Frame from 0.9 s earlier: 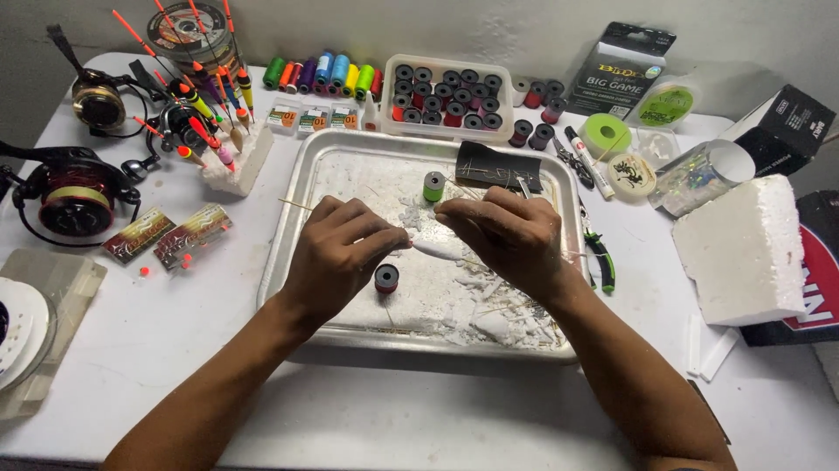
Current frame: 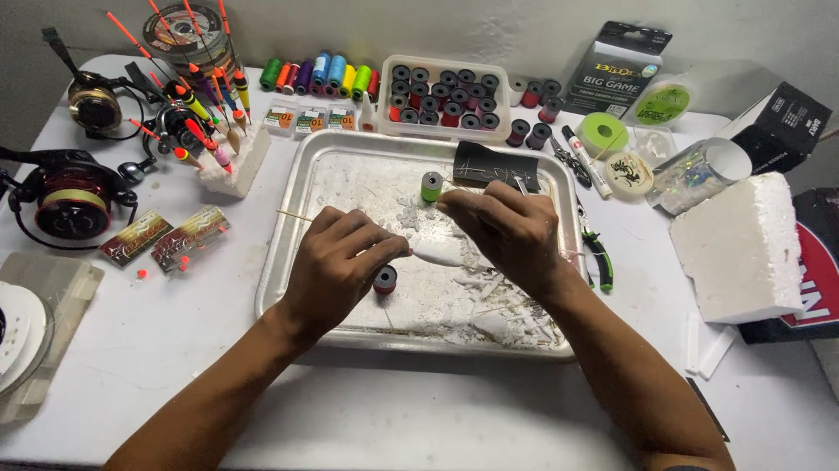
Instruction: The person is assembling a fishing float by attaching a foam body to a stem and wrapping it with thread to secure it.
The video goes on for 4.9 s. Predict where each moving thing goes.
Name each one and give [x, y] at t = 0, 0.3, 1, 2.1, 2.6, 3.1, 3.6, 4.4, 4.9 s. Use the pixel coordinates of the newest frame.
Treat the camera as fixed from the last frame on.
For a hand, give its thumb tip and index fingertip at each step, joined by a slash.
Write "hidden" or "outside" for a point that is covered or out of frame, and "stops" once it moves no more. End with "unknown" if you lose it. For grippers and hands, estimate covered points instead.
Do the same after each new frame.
white foam fishing float on a thin stem: [433, 256] [436, 268] [369, 205] [322, 178] [343, 194] [371, 215] [401, 210] [436, 231] [436, 222]
left hand: [404, 243]/[404, 246] [407, 249]/[412, 252] [326, 194]/[338, 197] [275, 145]/[291, 174] [290, 165]/[314, 180] [326, 196]/[344, 199] [363, 207]/[371, 201] [399, 228]/[407, 218] [388, 225]/[400, 220]
right hand: [448, 202]/[440, 199] [448, 187]/[445, 185] [473, 190]/[471, 204] [518, 145]/[510, 157] [523, 146]/[522, 136] [435, 251]/[429, 240] [452, 228]/[441, 183] [413, 225]/[411, 220] [413, 227]/[409, 225]

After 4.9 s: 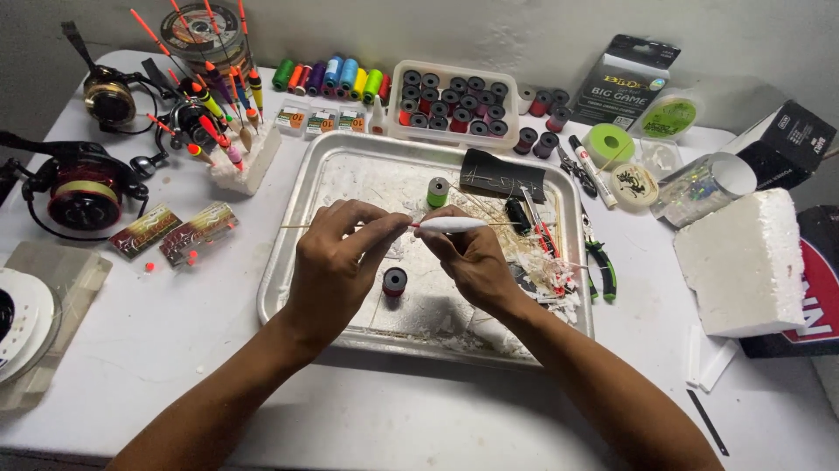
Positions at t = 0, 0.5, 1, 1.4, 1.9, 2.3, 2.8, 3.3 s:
right hand: [421, 230]/[417, 228] [414, 243]/[410, 235] [416, 243]/[414, 238] [416, 241]/[414, 236] [418, 239]/[416, 235] [419, 238]/[415, 236] [418, 239]/[415, 234] [420, 247]/[418, 241]

